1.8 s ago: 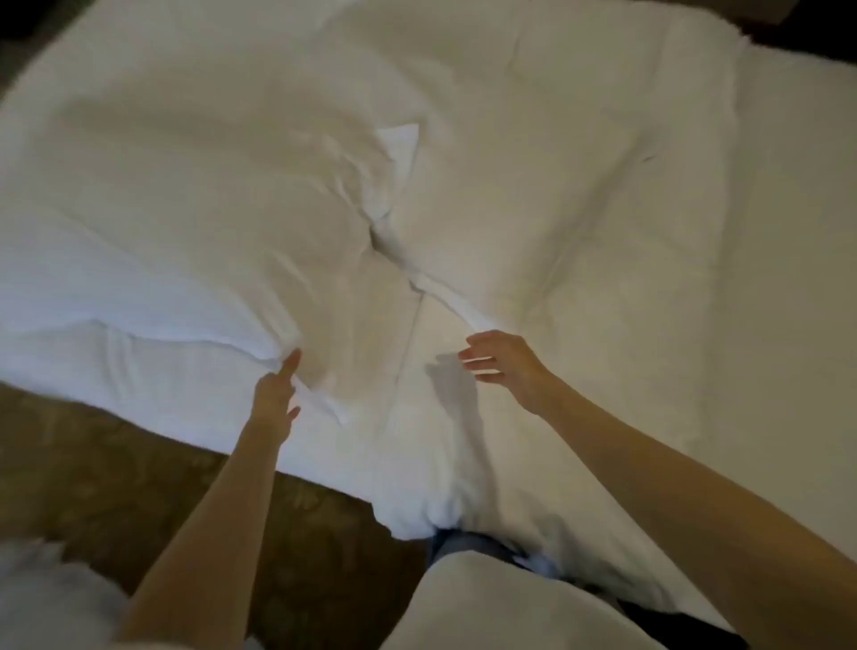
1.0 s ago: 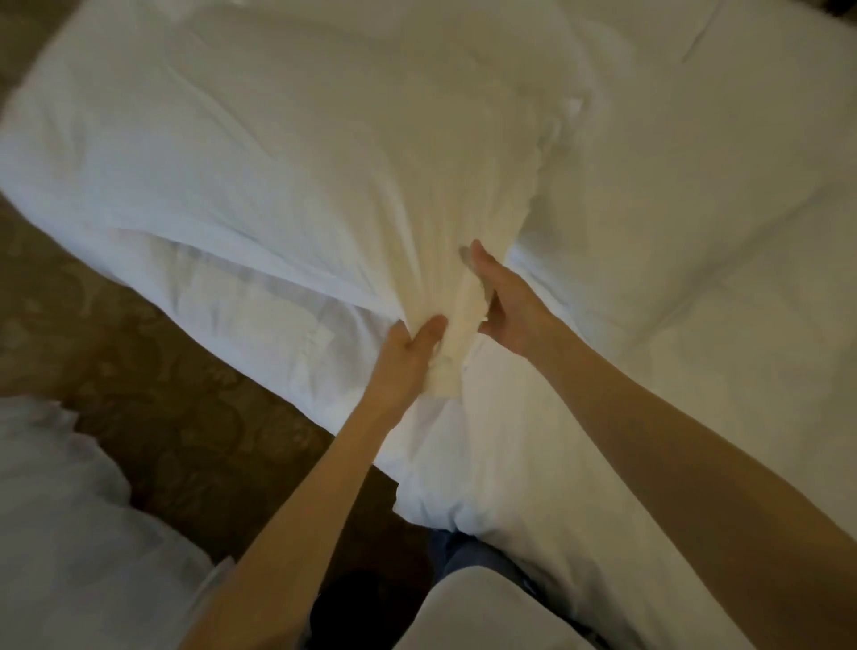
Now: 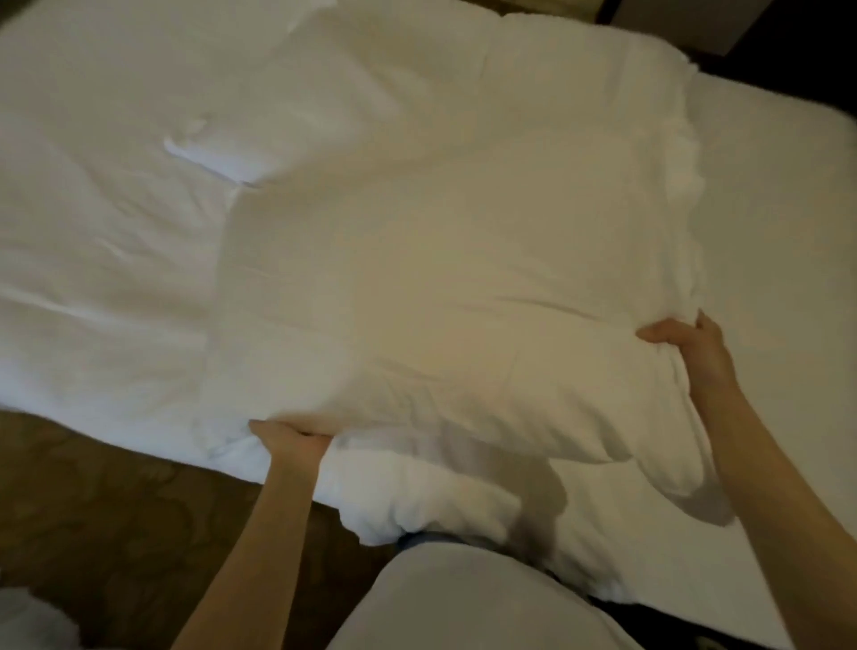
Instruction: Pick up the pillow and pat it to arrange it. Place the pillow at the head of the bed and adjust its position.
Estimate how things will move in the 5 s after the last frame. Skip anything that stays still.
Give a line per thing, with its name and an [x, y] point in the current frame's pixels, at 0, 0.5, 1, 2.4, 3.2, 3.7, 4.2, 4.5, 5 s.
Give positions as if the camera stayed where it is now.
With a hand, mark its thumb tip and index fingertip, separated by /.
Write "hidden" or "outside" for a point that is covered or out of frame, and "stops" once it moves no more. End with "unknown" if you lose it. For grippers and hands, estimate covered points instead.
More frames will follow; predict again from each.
plump white pillow: [449, 295] [451, 335] [444, 336] [788, 346] [804, 424] outside outside outside outside
left hand: [269, 402]/[290, 405] [231, 388]/[245, 386] [241, 345]/[265, 350] [690, 234]/[655, 227] [792, 421]/[730, 386] unknown
right hand: [643, 340]/[645, 304] [658, 409]/[666, 401] [517, 246]/[515, 228] outside outside unknown

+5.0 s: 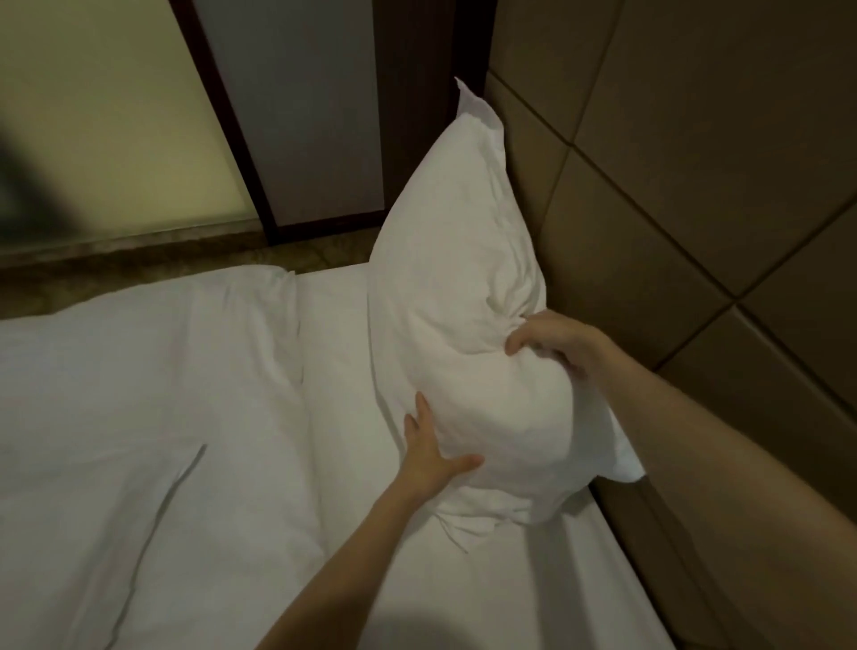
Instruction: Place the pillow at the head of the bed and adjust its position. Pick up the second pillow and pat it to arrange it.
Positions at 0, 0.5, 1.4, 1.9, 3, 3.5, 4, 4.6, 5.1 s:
plump white pillow: [469, 328] [467, 325] [447, 288] [452, 286] [456, 290] [451, 287] [467, 282] stops
left hand: [486, 456]/[417, 391] [513, 442]/[407, 374] [476, 382]/[449, 323] [476, 403]/[463, 344] [407, 438]/[407, 412] [354, 413]/[374, 409] [338, 544]/[357, 518] outside outside
right hand: [501, 353]/[506, 344] [512, 168]/[513, 169] [506, 293]/[545, 282] [556, 303]/[577, 307] [566, 324]/[579, 304] [568, 388]/[582, 407] [599, 556]/[587, 551] outside outside

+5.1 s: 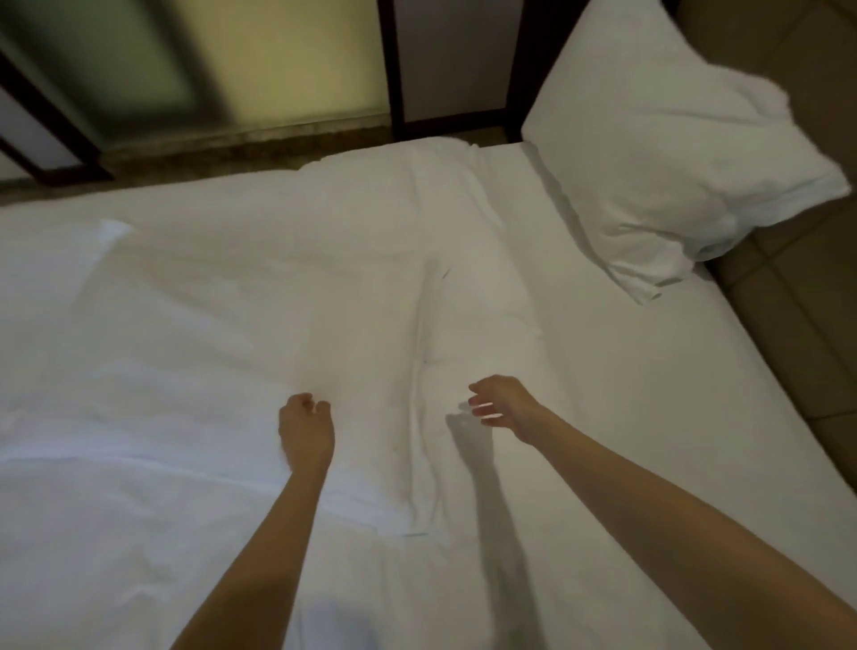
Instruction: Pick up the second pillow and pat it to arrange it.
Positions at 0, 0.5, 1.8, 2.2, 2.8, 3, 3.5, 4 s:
flatter white pillow: [221, 362] [227, 362] [415, 351] [551, 322] [619, 424] [628, 420] [623, 416] [670, 417]
left hand: [318, 407]/[311, 402] [269, 423]/[250, 465] [355, 324]/[352, 308] [524, 318]/[523, 299] [558, 459]/[538, 469] [561, 449]/[546, 462] [562, 446]/[535, 439] [568, 448]/[554, 427]
right hand: [470, 389]/[471, 394] [372, 358]/[396, 367] [599, 368]/[612, 381] [792, 408]/[787, 414] [764, 478]/[766, 487] [719, 417]/[722, 413] [698, 356]/[710, 347] [763, 370]/[740, 343]

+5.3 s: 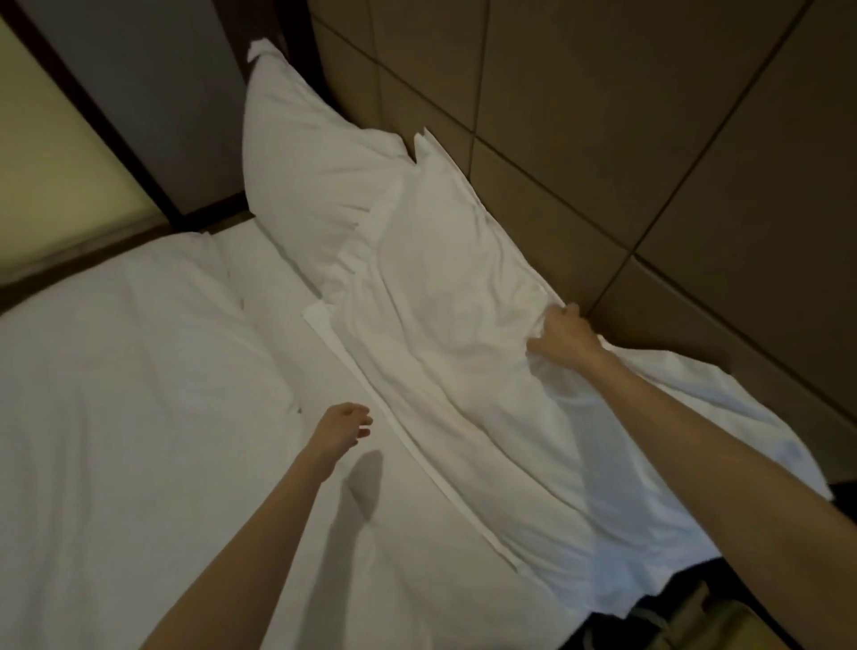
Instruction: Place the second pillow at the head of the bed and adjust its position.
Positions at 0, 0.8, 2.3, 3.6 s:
flatter white pillow: [509, 395] [566, 376] [576, 381] [511, 335]
left hand: [365, 410]/[370, 415] [499, 356]/[457, 324] [503, 342]/[511, 300] [428, 322]/[408, 327]
right hand: [532, 340]/[552, 319] [566, 261]/[556, 241] [644, 385]/[628, 358] [466, 257]/[455, 225]

